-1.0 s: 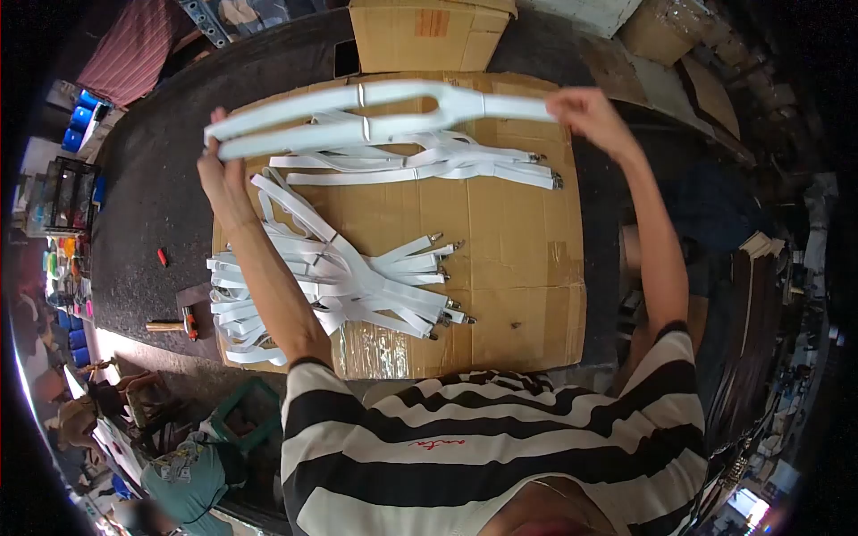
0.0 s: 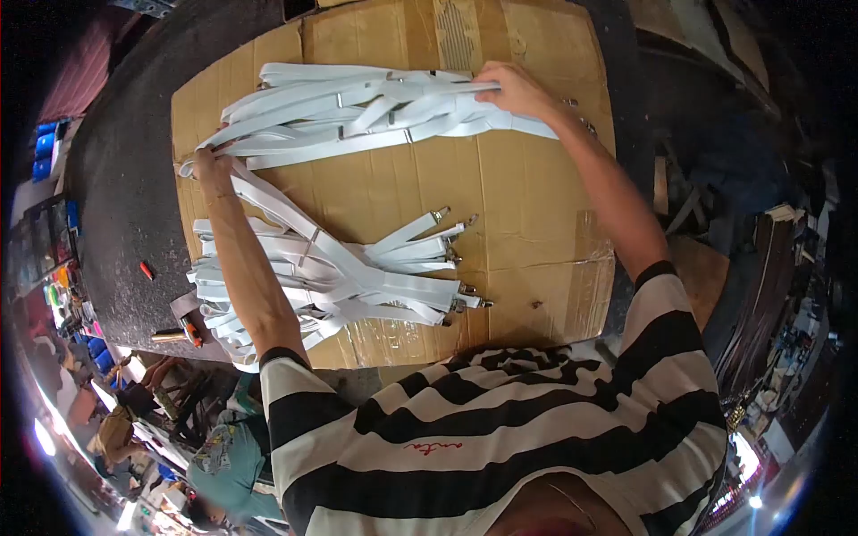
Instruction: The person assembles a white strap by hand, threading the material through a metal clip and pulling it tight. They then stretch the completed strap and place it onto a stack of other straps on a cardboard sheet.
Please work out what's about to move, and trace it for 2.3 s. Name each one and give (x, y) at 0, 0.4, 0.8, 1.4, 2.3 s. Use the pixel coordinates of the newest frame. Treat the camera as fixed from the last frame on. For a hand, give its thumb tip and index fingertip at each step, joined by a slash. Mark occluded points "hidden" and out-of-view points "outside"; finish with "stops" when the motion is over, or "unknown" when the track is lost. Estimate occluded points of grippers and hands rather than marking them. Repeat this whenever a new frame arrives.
white Y-shaped suspender strap with metal clips: (395, 91) (405, 87) (409, 73) (427, 101) (421, 131)
left hand: (208, 141)/(215, 129) (202, 142)/(212, 132) (195, 138)/(199, 121) (214, 145)/(216, 145) (383, 282)/(377, 296)
right hand: (480, 99)/(475, 83) (477, 94)/(477, 84) (515, 72)/(518, 73) (534, 103)/(537, 91) (545, 320)/(542, 313)

